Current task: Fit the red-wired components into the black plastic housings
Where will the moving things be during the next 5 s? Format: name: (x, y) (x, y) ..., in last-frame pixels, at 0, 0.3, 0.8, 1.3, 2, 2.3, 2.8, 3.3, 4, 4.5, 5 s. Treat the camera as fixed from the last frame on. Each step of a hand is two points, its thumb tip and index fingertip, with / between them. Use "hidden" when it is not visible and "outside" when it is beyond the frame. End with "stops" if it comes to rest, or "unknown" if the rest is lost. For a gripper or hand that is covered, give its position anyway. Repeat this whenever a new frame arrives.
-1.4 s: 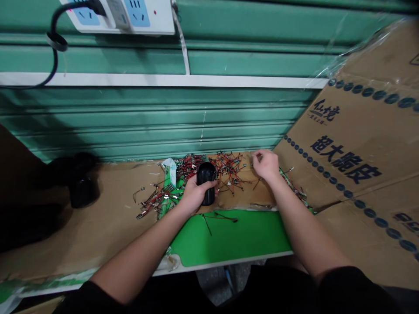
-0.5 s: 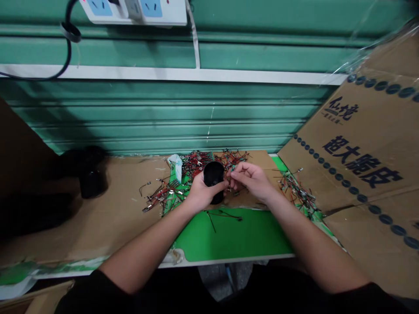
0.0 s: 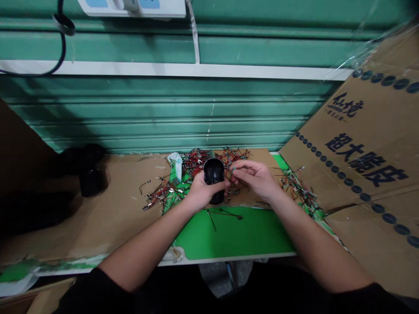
black plastic housing: (214, 180) (216, 174) (221, 175) (219, 177) (224, 180) (226, 179) (264, 182) (233, 237) (230, 231) stops
black plastic housing: (93, 180) (93, 180) (93, 180) (93, 180) (93, 180) (93, 180) (120, 159) (140, 143) (210, 173) (215, 178) (207, 170)
red-wired component: (231, 175) (230, 182) (228, 179) (226, 182) (231, 192) (235, 192) hidden hidden hidden hidden hidden
red-wired component: hidden hidden hidden hidden hidden hidden hidden hidden (232, 188) (228, 181) (229, 178)
left hand: (230, 183)/(224, 179) (226, 179)/(218, 171) (233, 187)/(223, 169) (233, 188)/(223, 168) (227, 204)/(227, 170) (216, 192)/(224, 171) (102, 172)/(89, 176) (157, 146)/(139, 145) (222, 173)/(213, 170) (227, 180)/(223, 178) (220, 171)/(215, 170)
right hand: (234, 173)/(233, 170) (233, 180)/(229, 173) (227, 175)/(229, 171) (226, 177)/(226, 175) (224, 183)/(229, 177) (231, 177)/(232, 170) (256, 174)/(259, 174) (224, 230)/(224, 224) (239, 209)/(237, 209) (231, 178)/(229, 175) (234, 178)/(230, 173)

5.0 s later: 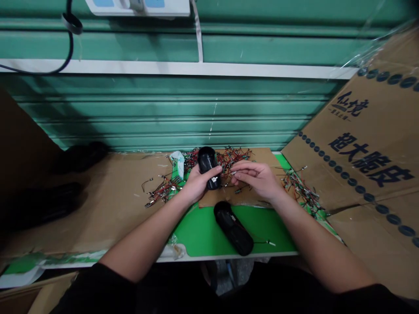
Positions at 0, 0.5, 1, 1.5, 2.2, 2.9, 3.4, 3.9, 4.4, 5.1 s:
black plastic housing: (209, 167) (209, 167) (220, 172) (221, 173) (222, 174) (225, 175) (238, 173) (259, 214) (246, 225) (246, 223)
red-wired component: (231, 176) (236, 175) (231, 184) (231, 186) (231, 186) (233, 194) (241, 197) (266, 218) (252, 234) (253, 232)
left hand: (222, 169)/(217, 168) (215, 163)/(218, 168) (237, 189)/(228, 175) (234, 190)/(226, 172) (234, 190)/(226, 170) (232, 192)/(224, 169) (231, 206)/(236, 179) (223, 203)/(219, 205) (152, 150)/(148, 151) (120, 160)/(96, 158)
right hand: (236, 176)/(232, 171) (237, 175)/(236, 167) (230, 174)/(231, 171) (229, 175)/(229, 173) (229, 175)/(229, 173) (227, 178)/(230, 171) (242, 171)/(242, 165) (257, 208)/(244, 194) (251, 221)/(244, 204) (264, 165)/(261, 161)

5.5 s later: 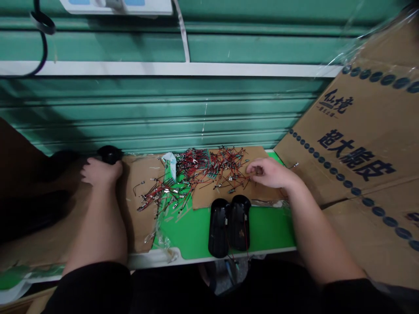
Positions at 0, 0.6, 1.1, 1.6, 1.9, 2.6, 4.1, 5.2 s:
black plastic housing: (105, 158) (181, 156) (207, 173) (207, 174) (204, 171) (210, 174) (218, 180) (265, 198)
red-wired component: hidden (230, 183) (254, 157) (255, 152) (250, 156) (223, 184) (227, 194) (277, 205)
left hand: (124, 162)/(95, 163) (200, 159)/(185, 155) (218, 173)/(211, 174) (218, 174)/(211, 174) (216, 171)/(209, 170) (229, 187)/(218, 175) (227, 199)/(221, 175) (214, 184)/(216, 182)
right hand: (252, 177)/(247, 175) (232, 189)/(230, 188) (255, 152)/(253, 150) (258, 147)/(259, 146) (255, 150)/(255, 146) (224, 174)/(223, 170) (220, 178)/(224, 176) (266, 191)/(256, 181)

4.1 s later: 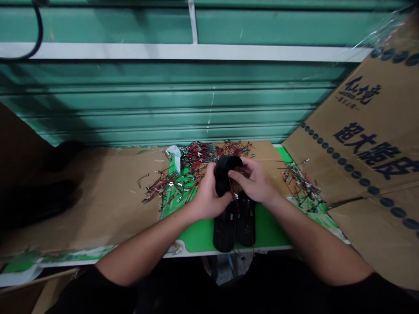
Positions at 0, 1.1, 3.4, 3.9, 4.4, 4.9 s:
black plastic housing: (226, 174) (273, 194) (270, 219) stops
black plastic housing: (64, 155) (64, 155) hidden (172, 143) (176, 146) (181, 150)
red-wired component: (234, 188) (285, 201) hidden hidden hidden hidden
red-wired component: hidden hidden (253, 155) (251, 151) (255, 149) (253, 146)
left hand: (233, 194)/(227, 169) (220, 178)/(221, 176) unknown
right hand: (226, 172)/(230, 170) (274, 186)/(263, 176) (256, 157)/(254, 151) (255, 151)/(253, 145) (259, 150)/(257, 142) (256, 147)/(256, 139)

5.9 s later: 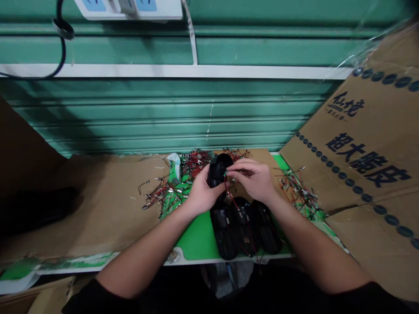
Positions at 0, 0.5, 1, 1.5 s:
red-wired component: (227, 183) (230, 186) (234, 196) (235, 201)
left hand: (234, 185)/(225, 169) (232, 186)/(226, 166) (227, 189)/(227, 165) (228, 195)/(229, 161)

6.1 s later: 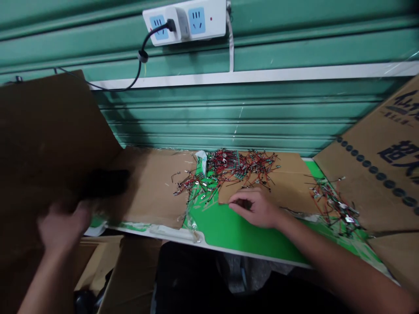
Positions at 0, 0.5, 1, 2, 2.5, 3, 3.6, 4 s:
black plastic housing: (107, 179) (119, 172) (196, 173) (272, 212) (244, 165) (233, 158) (237, 162) (243, 168)
black plastic housing: (103, 189) (111, 180) (184, 184) (235, 204) (240, 206) stops
red-wired component: hidden hidden (275, 161) (291, 152) (282, 156) (272, 159) (270, 162) (258, 170)
right hand: (231, 205)/(230, 208) (235, 201)/(232, 203) (277, 164)/(274, 163) (293, 151)/(302, 150) (284, 153)/(288, 154) (274, 155)/(280, 157) (277, 156)/(278, 156) (257, 171)/(257, 164)

